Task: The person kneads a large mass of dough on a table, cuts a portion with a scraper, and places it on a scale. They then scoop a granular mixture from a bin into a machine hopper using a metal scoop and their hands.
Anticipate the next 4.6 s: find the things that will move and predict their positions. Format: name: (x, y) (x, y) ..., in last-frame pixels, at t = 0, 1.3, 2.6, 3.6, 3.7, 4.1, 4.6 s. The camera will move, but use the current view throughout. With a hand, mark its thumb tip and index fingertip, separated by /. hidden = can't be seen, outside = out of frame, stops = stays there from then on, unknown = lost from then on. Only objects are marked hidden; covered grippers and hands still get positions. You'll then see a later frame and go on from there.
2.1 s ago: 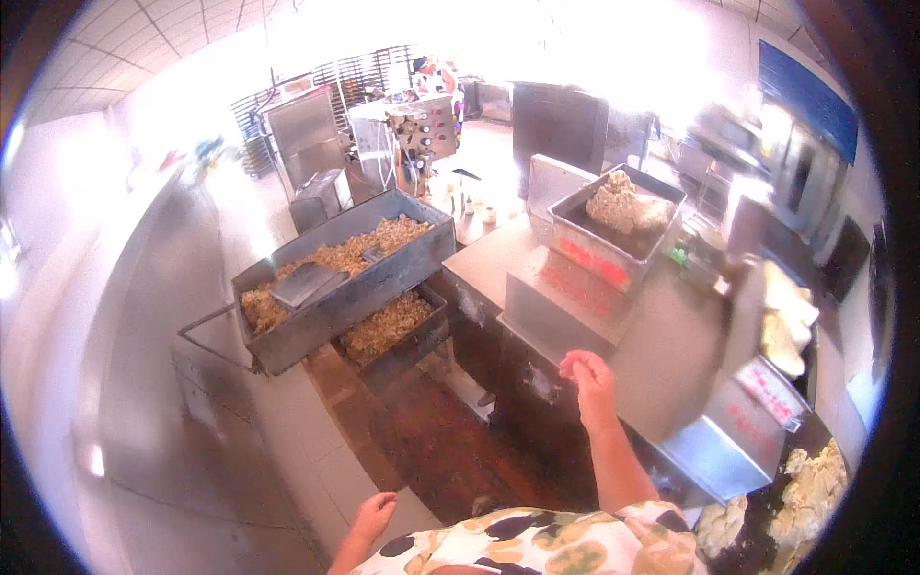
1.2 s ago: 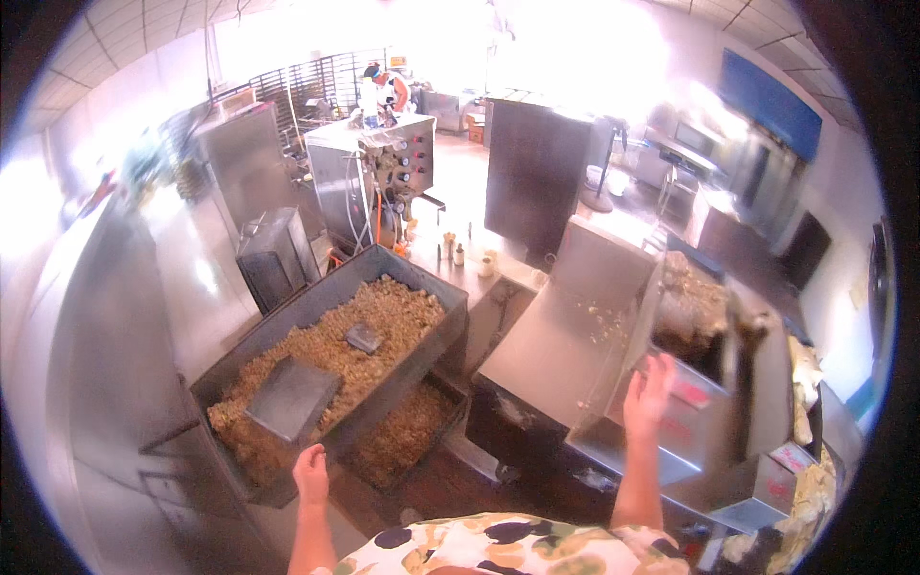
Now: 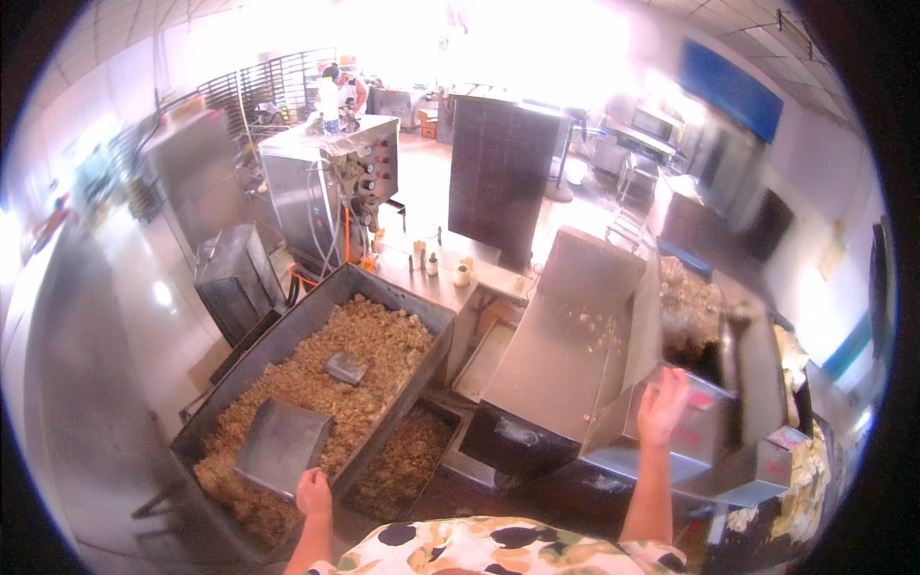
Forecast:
large flat metal scoop: (282, 447) (282, 447) (232, 487) (257, 476) (261, 475) stops
small metal dough scraper: (346, 368) (346, 368) (338, 367) (385, 378) (383, 378) (340, 400) (381, 293)
heap of granular nut filling: hidden hidden hidden (315, 461) (316, 459) (335, 458) (318, 459)
left hand: (322, 472)/(319, 470) (269, 492)/(256, 487) (224, 559)/(201, 538) (265, 526)/(245, 511) (270, 524)/(250, 510) (277, 519)/(256, 509) (279, 528)/(262, 521)
right hand: (655, 386)/(669, 369) (654, 388)/(662, 373) (352, 374)/(345, 354) (394, 392)/(395, 385) (389, 394)/(389, 390) (348, 415)/(345, 411) (389, 298)/(388, 289)

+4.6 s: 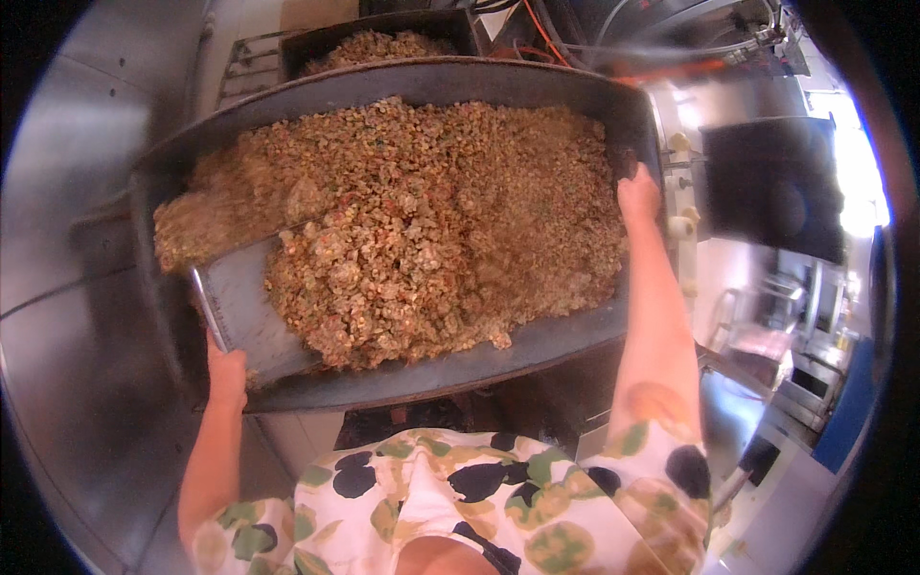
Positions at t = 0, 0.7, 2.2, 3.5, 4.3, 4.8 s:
large flat metal scoop: (256, 309) (261, 312) (293, 300) (287, 292) (300, 304) (300, 289)
small metal dough scraper: (628, 164) (559, 195) (483, 266) (370, 258) (306, 2) (306, 2)
heap of granular nut filling: (352, 285) (350, 290) (349, 285) (322, 283) (325, 256) (340, 239)
left hand: (241, 352)/(224, 317) (248, 353)/(231, 319) (273, 335)/(248, 299) (268, 328)/(245, 290) (252, 338)/(253, 305) (222, 331)/(237, 263)
right hand: (625, 176)/(633, 160) (550, 199)/(551, 192) (481, 282)/(484, 273) (395, 277)/(408, 238) (414, 235)/(419, 213) (458, 293)/(475, 247)

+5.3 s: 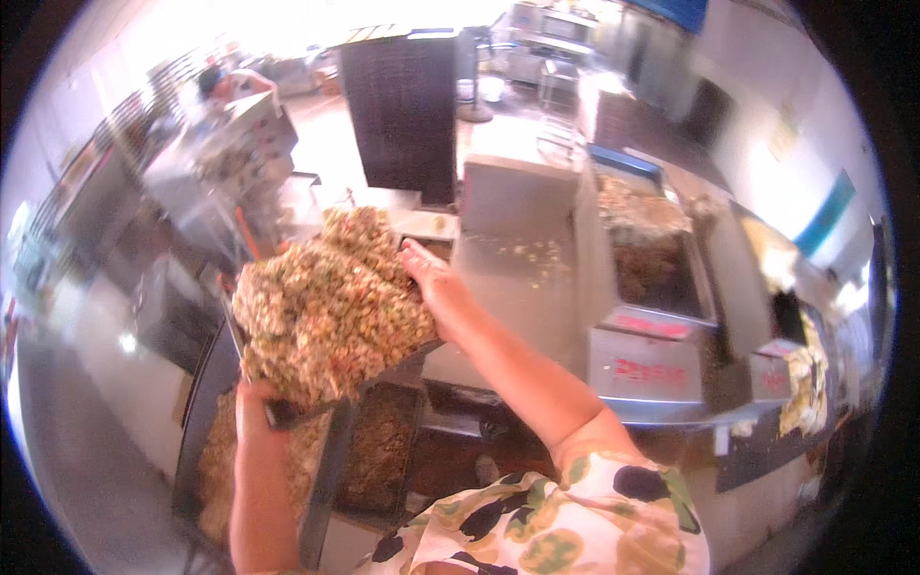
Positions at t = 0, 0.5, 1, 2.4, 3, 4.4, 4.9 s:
large flat metal scoop: (331, 331) (253, 383) (33, 265) (15, 334) (89, 262) (95, 308) (97, 302)
small metal dough scraper: (156, 367) (156, 367) (156, 367) (156, 367) (149, 363) (88, 420) (102, 384)
heap of granular nut filling: (331, 305) (335, 386) (170, 352) hidden hidden hidden hidden
left hand: (271, 379)/(272, 350) (236, 367)/(253, 329) (26, 247)/(33, 230) (15, 324)/(15, 315) (85, 333)/(90, 321) (46, 371)/(47, 374) (37, 351)/(38, 354)
right hand: (409, 255)/(405, 249) (414, 382)/(430, 351) (163, 341)/(191, 324) (32, 340)/(34, 327) (92, 257)/(101, 247) (100, 288)/(105, 287) (101, 287)/(106, 287)

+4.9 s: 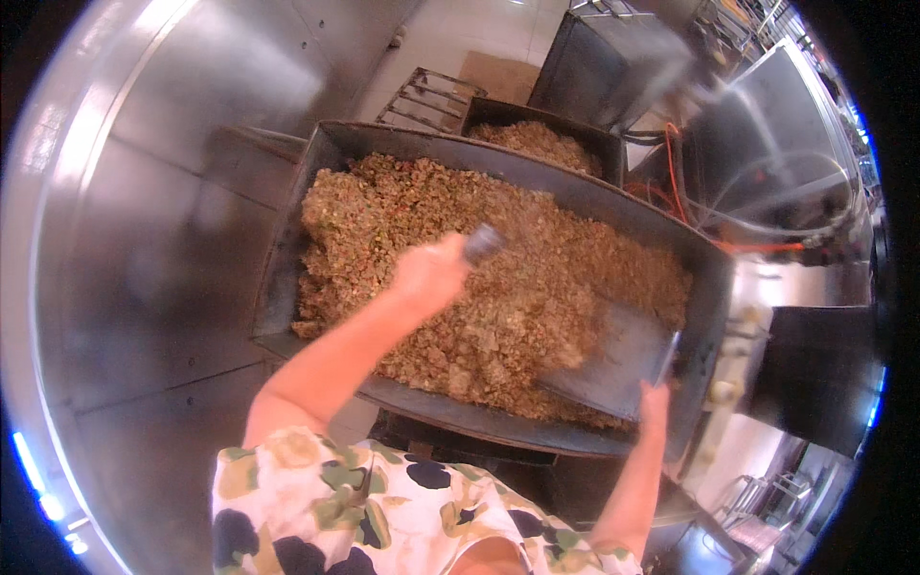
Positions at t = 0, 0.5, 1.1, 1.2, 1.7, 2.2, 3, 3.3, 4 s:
small metal dough scraper: (480, 243) (320, 187) (407, 232) (498, 292) (371, 165) (409, 252) (417, 273) (410, 263) (372, 218)
clump of granular nut filling: (333, 204) (333, 204) (333, 204) (333, 204) (335, 215) (337, 227) (470, 287) (464, 284) (593, 328)
left hand: (452, 261)/(448, 260) (314, 206)/(302, 199) (399, 267)/(400, 260) (461, 305)/(459, 296) (344, 169)/(342, 159) (363, 234)/(361, 227) (421, 291)/(426, 281) (422, 285)/(427, 272) (400, 280)/(406, 245)
right hand: (643, 379)/(644, 375) (642, 381)/(646, 374) (644, 378)/(646, 374) (647, 377)/(649, 372) (648, 384)/(650, 382) (642, 383)/(646, 378) (651, 378)/(667, 369) (529, 294)/(530, 281) (624, 355)/(607, 313)

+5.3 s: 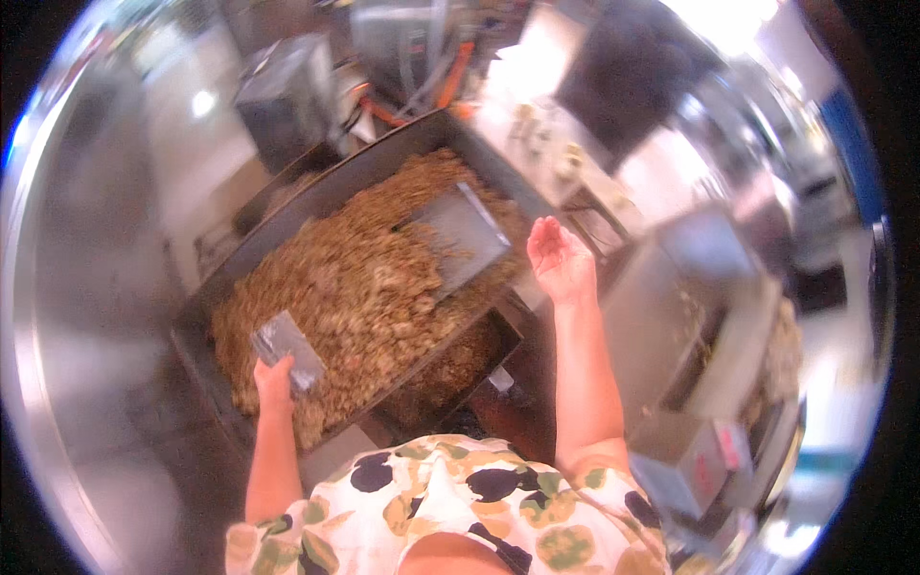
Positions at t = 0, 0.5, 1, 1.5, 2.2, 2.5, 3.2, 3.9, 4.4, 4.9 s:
large flat metal scoop: (457, 237) (464, 244) (469, 250) (469, 250) (469, 247) (469, 247) (446, 286) (423, 259) stops
small metal dough scraper: (287, 349) (259, 415) (282, 393) (363, 299) (307, 269) (409, 245) (297, 336) (308, 352) (308, 352) hidden
left hand: (286, 358)/(278, 344) (271, 422)/(265, 423) (301, 405)/(297, 404) (375, 309)/(368, 300) (313, 292)/(303, 293) (409, 270)/(395, 264) (307, 347)/(298, 344) (334, 298)/(329, 286) (414, 287)/(408, 266) (624, 350)/(632, 317)
right hand: (563, 227)/(553, 221) (485, 228)/(493, 228) (495, 233)/(495, 232) (491, 237)/(494, 236) (486, 237)/(491, 238) (488, 239)/(492, 237) (481, 246)/(484, 250) (419, 255)/(419, 237) (560, 312)/(559, 296) (770, 429)/(775, 426)

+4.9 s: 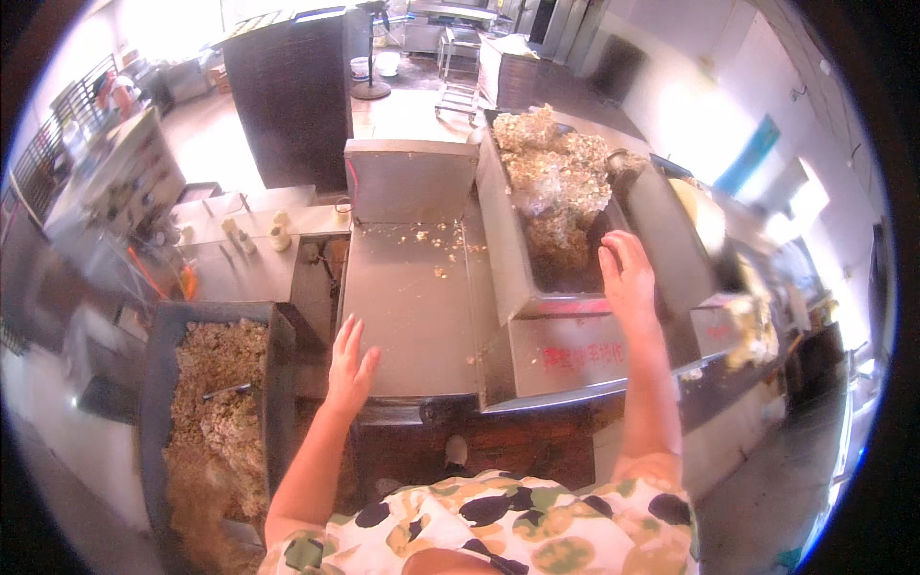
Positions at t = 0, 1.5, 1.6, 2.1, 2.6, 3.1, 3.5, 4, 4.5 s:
heap of granular nut filling: (558, 180) (551, 193) (554, 199) (566, 208) stops
left hand: (378, 354)/(360, 323) (453, 361)/(463, 345) (452, 362)/(461, 347) (456, 341)/(457, 327) (498, 305)/(505, 280) (441, 263)/(438, 246) (409, 246)/(398, 230) (455, 243)/(452, 234) (458, 276)/(457, 271)
right hand: (602, 252)/(605, 242) (525, 218)/(528, 189) (541, 255)/(537, 219) (593, 259)/(597, 257) (606, 260)/(605, 257) stops

